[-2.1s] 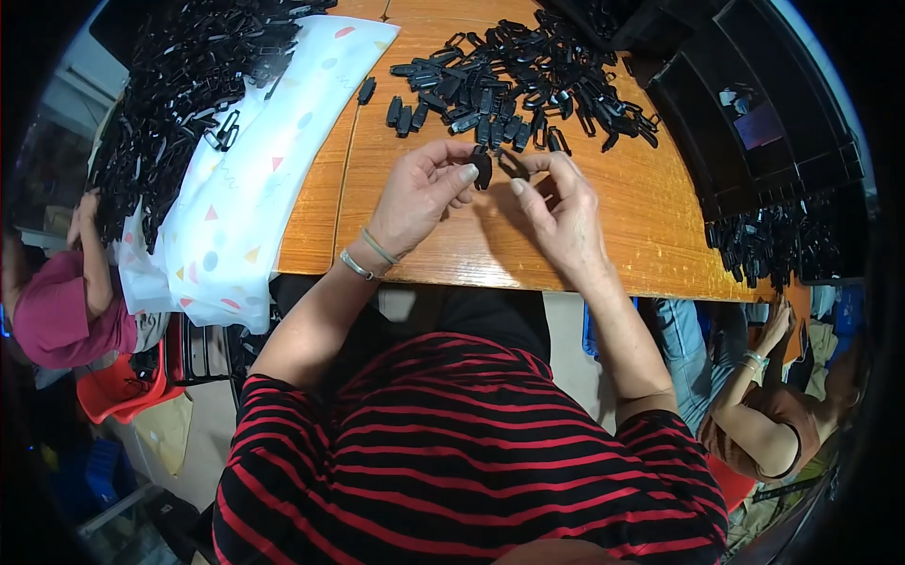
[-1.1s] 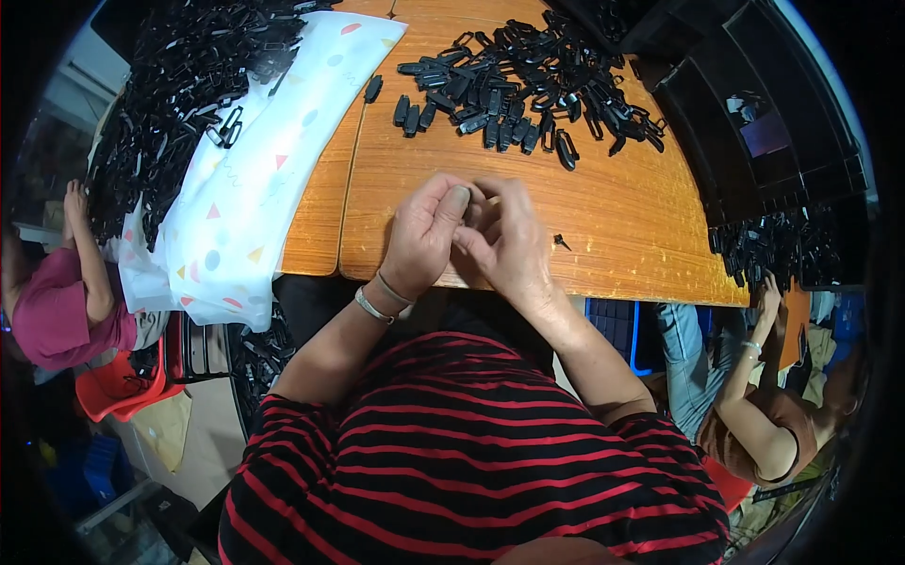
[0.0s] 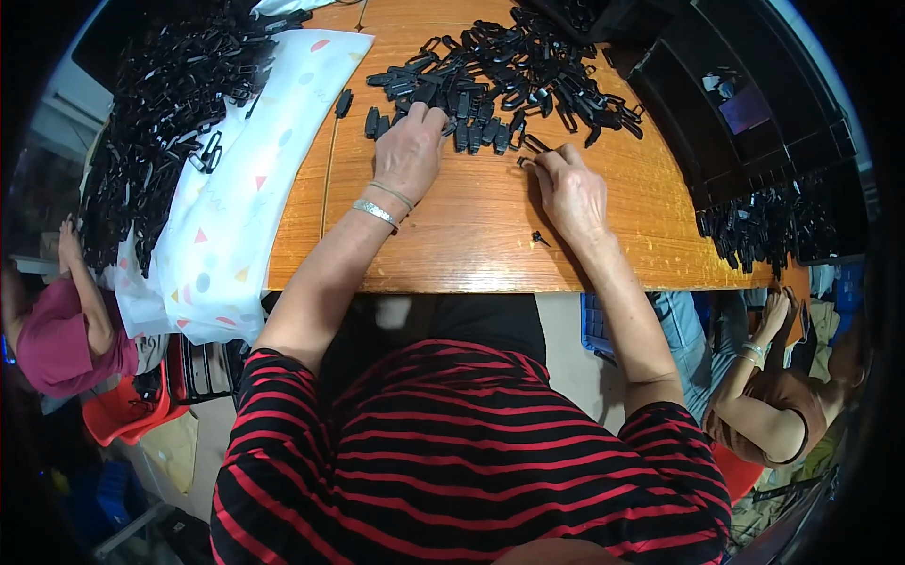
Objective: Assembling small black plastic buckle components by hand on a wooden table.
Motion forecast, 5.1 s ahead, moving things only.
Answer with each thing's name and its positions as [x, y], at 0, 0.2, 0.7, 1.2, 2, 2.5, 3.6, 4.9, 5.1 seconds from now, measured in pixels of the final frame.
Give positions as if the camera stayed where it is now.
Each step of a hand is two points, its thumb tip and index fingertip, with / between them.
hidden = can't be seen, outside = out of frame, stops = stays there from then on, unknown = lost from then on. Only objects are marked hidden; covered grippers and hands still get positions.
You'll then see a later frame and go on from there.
black plastic buckle body: [447, 126] [438, 134] [442, 167] [454, 161] [439, 165] [427, 216] hidden hidden hidden
black plastic buckle loop: [527, 164] [510, 191] [505, 210] [468, 158] [448, 173] hidden hidden hidden hidden
black plastic buckle body: [372, 123] [372, 123] [372, 123] [372, 123] [372, 123] [372, 123] [370, 127] [415, 166] [417, 171]
black plastic buckle loop: [537, 144] [537, 144] [537, 144] [537, 144] [537, 144] [537, 144] [492, 179] [415, 169] [419, 174]
left hand: [443, 136]/[440, 125] [439, 139]/[437, 123] [437, 160]/[439, 158] [456, 175]/[460, 153] [440, 177]/[441, 159] [420, 197]/[436, 200] [365, 127]/[379, 110] [414, 179]/[419, 153] [421, 183]/[425, 154]
right hand: [541, 168]/[543, 162] [527, 189]/[528, 177] [520, 207]/[514, 192] [471, 173]/[474, 155] [458, 185]/[461, 166] [412, 240]/[421, 189] [511, 181]/[506, 170] [433, 181]/[434, 155] [439, 188]/[435, 162]

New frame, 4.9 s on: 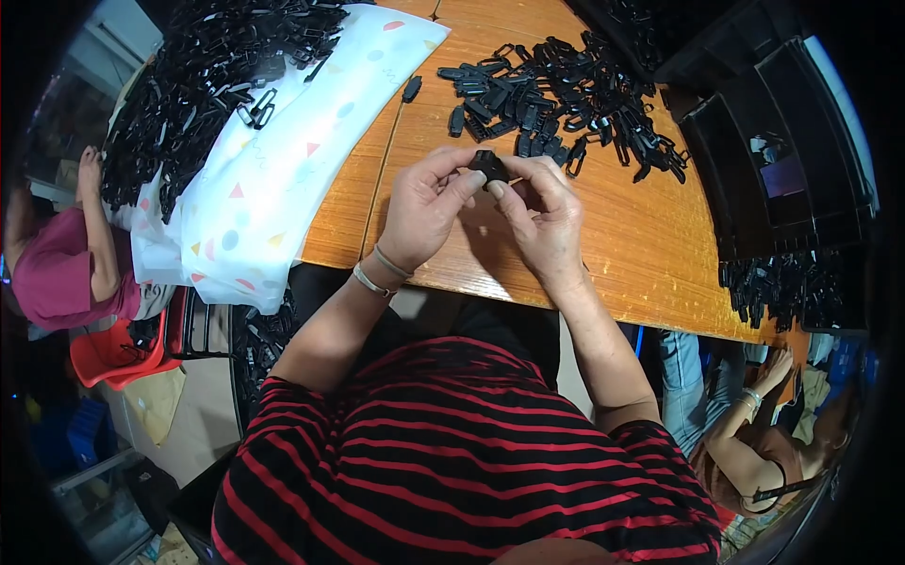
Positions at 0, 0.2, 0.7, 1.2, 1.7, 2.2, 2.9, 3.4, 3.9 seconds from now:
black plastic buckle body: [484, 167] [488, 171] [482, 209] [505, 195] [456, 163] hidden hidden hidden hidden
black plastic buckle body: [457, 121] [457, 121] [457, 121] [457, 121] [457, 121] [460, 124] [444, 142] [462, 172] [460, 173]
black plastic buckle loop: [575, 157] [575, 157] [575, 157] [575, 157] [575, 157] [574, 157] [533, 164] [505, 177] [511, 192]
left hand: [478, 179]/[486, 154] [486, 184]/[494, 157] [474, 194]/[486, 209] [509, 203]/[524, 179] [448, 145]/[461, 153] [448, 121]/[463, 111] [452, 156]/[442, 134] [478, 186]/[477, 161] [463, 173]/[470, 164]
right hand: [496, 185]/[502, 160] [500, 193]/[504, 167] [456, 229]/[474, 176] [492, 206]/[499, 166] [568, 181]/[567, 167] [583, 174]/[575, 162] [537, 175]/[538, 160] [505, 170]/[519, 167] [518, 198]/[525, 184]

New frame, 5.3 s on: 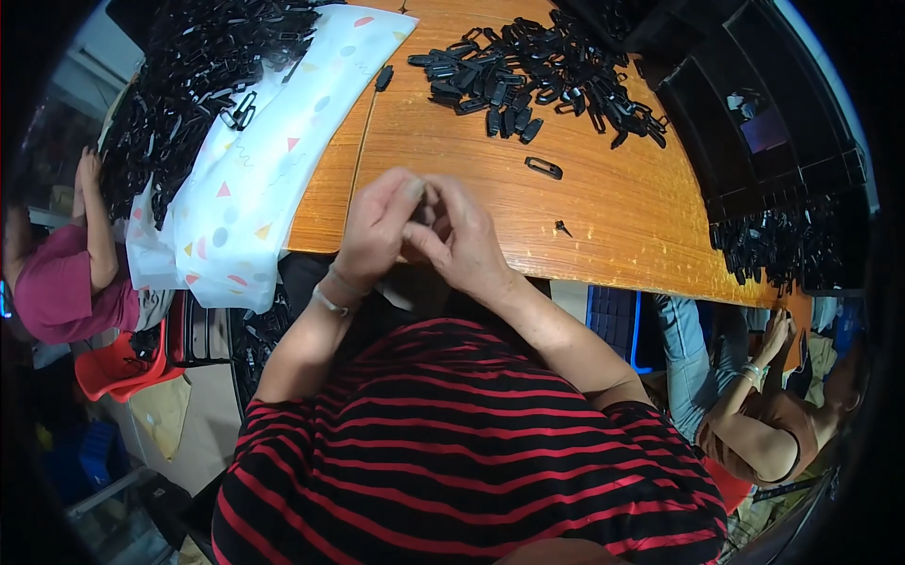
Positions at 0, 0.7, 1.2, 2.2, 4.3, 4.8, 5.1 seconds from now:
black plastic buckle body: [383, 78] [383, 78] [386, 73] [398, 98] hidden hidden hidden
black plastic buckle body: hidden hidden hidden hidden [475, 106] [451, 134] [449, 148]
left hand: [412, 186]/[423, 207] [349, 139]/[352, 123] [376, 88]/[379, 85] [397, 104]/[398, 91] [481, 111]/[477, 102] [451, 138]/[444, 125] [445, 152]/[447, 135]
right hand: [410, 230]/[422, 182] [555, 187]/[561, 173] [551, 191]/[559, 178] [543, 190]/[554, 178] [540, 138]/[542, 121] [545, 124]/[549, 117] [554, 110]/[548, 97]

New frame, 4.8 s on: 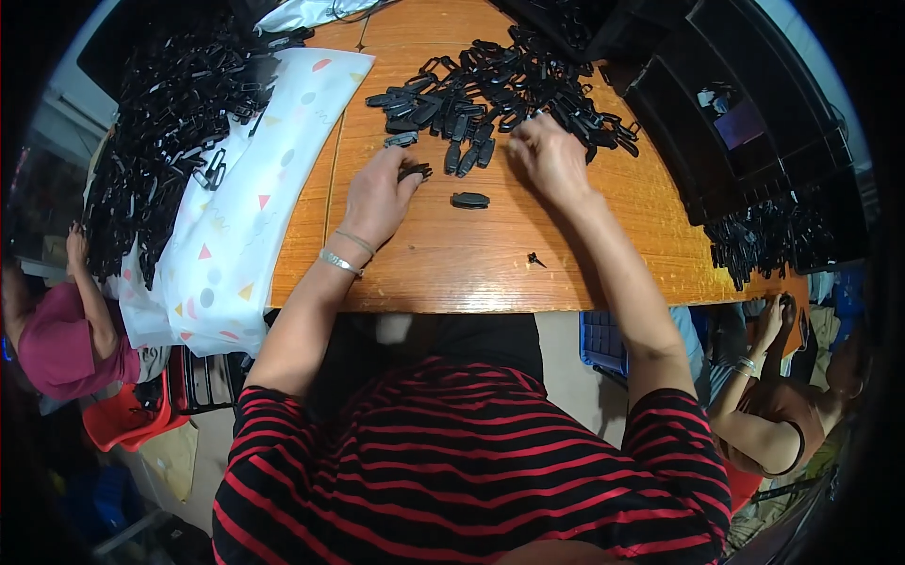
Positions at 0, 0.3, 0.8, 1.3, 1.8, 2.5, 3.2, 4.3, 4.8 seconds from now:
black plastic buckle body: [416, 172] [414, 187] [433, 194] [438, 168] [432, 175] [438, 210] hidden hidden hidden
black plastic buckle loop: hidden [511, 114] [507, 130] [456, 175] [448, 176] hidden hidden hidden hidden
black plastic buckle body: [470, 201] [470, 201] [470, 201] [470, 201] [470, 201] [470, 201] [470, 201] [459, 198] [422, 196]
black plastic buckle loop: hidden hidden hidden [508, 131] [508, 131] [508, 131] [508, 131] [477, 185] [452, 190]
left hand: [415, 176]/[408, 165] [411, 192]/[411, 174] [431, 204]/[430, 185] [439, 177]/[432, 155] [428, 184]/[428, 164] [428, 201]/[447, 202] [289, 338]/[289, 337] [463, 201]/[456, 187] [432, 196]/[435, 181]
right hand: [509, 149]/[513, 140] [519, 131]/[512, 119] [510, 129]/[516, 124] [456, 192]/[459, 168] [450, 192]/[454, 170] [433, 229]/[444, 183] [511, 166]/[514, 156] [476, 193]/[471, 181] [459, 204]/[458, 180]

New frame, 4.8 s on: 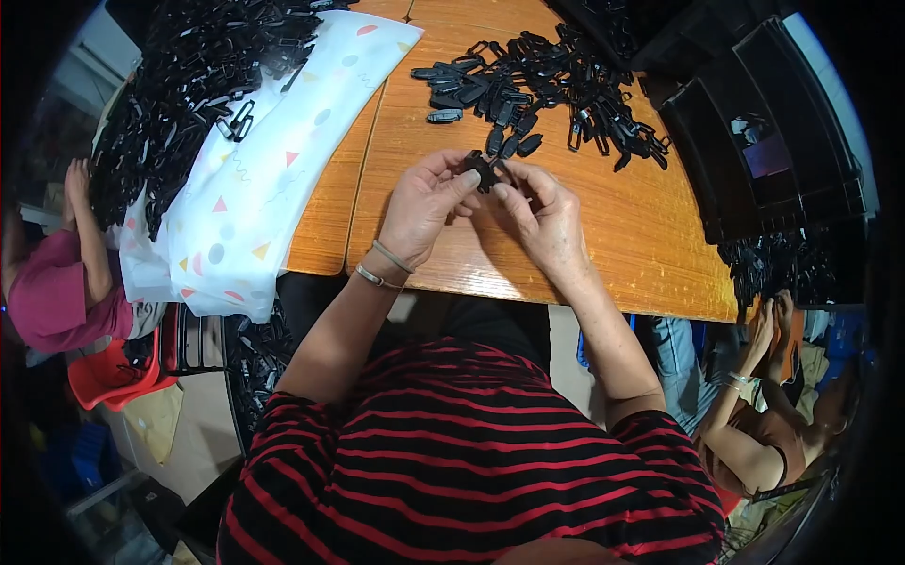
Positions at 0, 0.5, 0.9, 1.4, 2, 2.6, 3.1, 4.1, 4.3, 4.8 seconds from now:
black plastic buckle body: [478, 171] [488, 175] [489, 190] [490, 179] hidden hidden hidden hidden hidden hidden
black plastic buckle body: [493, 141] [493, 141] [493, 141] [493, 141] [500, 146] [507, 156] [504, 155] [476, 201] [435, 217] hidden
black plastic buckle loop: [574, 136] [574, 136] [574, 136] [574, 136] [578, 125] [543, 141] [524, 161] hidden hidden hidden
left hand: [474, 174]/[476, 161] [485, 186]/[488, 165] [484, 185]/[495, 178] [490, 153]/[494, 175] [498, 150]/[484, 143] [502, 158]/[505, 149] [498, 161]/[497, 144] [472, 173]/[487, 184] [427, 191]/[442, 214] [281, 337]/[274, 329]
right hand: [499, 186]/[501, 163] [501, 190]/[499, 166] [483, 207]/[502, 175] [512, 195]/[520, 173] [570, 140]/[580, 133] [539, 148]/[551, 116] [519, 175]/[528, 154] [457, 217]/[481, 173] [416, 238]/[441, 200] [609, 170]/[617, 160]

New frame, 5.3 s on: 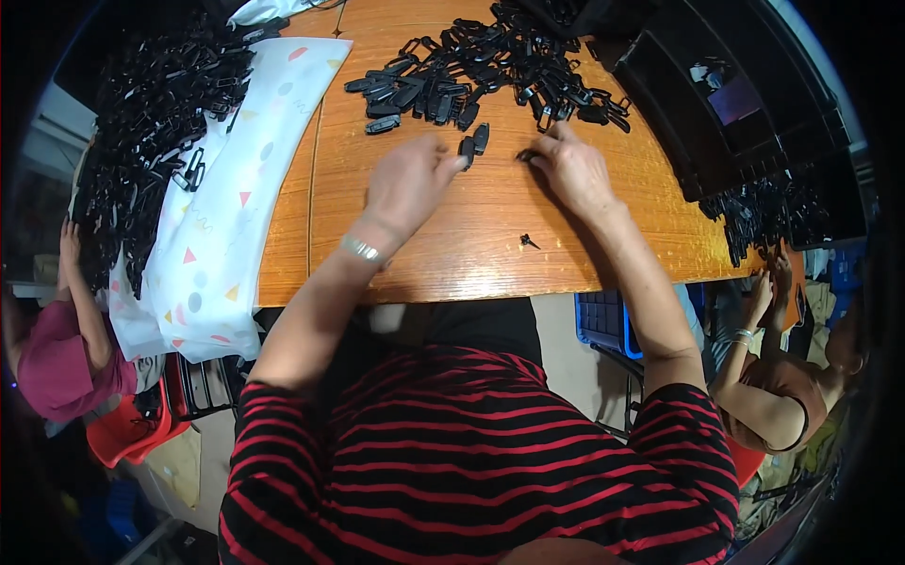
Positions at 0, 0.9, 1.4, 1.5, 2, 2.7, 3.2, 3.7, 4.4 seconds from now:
black plastic buckle body: [465, 151] [477, 165] [474, 178] [469, 183] [478, 196] [453, 182] [434, 171] [434, 169] hidden
black plastic buckle loop: [529, 155] [495, 166] [489, 186] hidden hidden hidden hidden hidden hidden
black plastic buckle body: [481, 138] [481, 138] [481, 138] [481, 138] [481, 138] [491, 149] [472, 153] [475, 148] [451, 196]
black plastic buckle loop: [544, 119] [544, 119] [544, 119] [544, 119] [544, 119] [534, 138] [501, 160] [493, 153] hidden
left hand: [454, 162]/[438, 157] [478, 169]/[480, 153] [477, 188]/[481, 170] [476, 186]/[482, 177] [483, 165]/[485, 185] [488, 163]/[480, 154] [475, 166]/[467, 156] [472, 160]/[471, 140] [442, 177]/[459, 183]
right hand: [537, 159]/[536, 148] [499, 175]/[502, 160] [486, 196]/[488, 174] [478, 203]/[487, 177] [491, 192]/[498, 172] [528, 147]/[532, 138] [488, 171]/[489, 136] [493, 165]/[496, 144] [446, 211]/[464, 164]

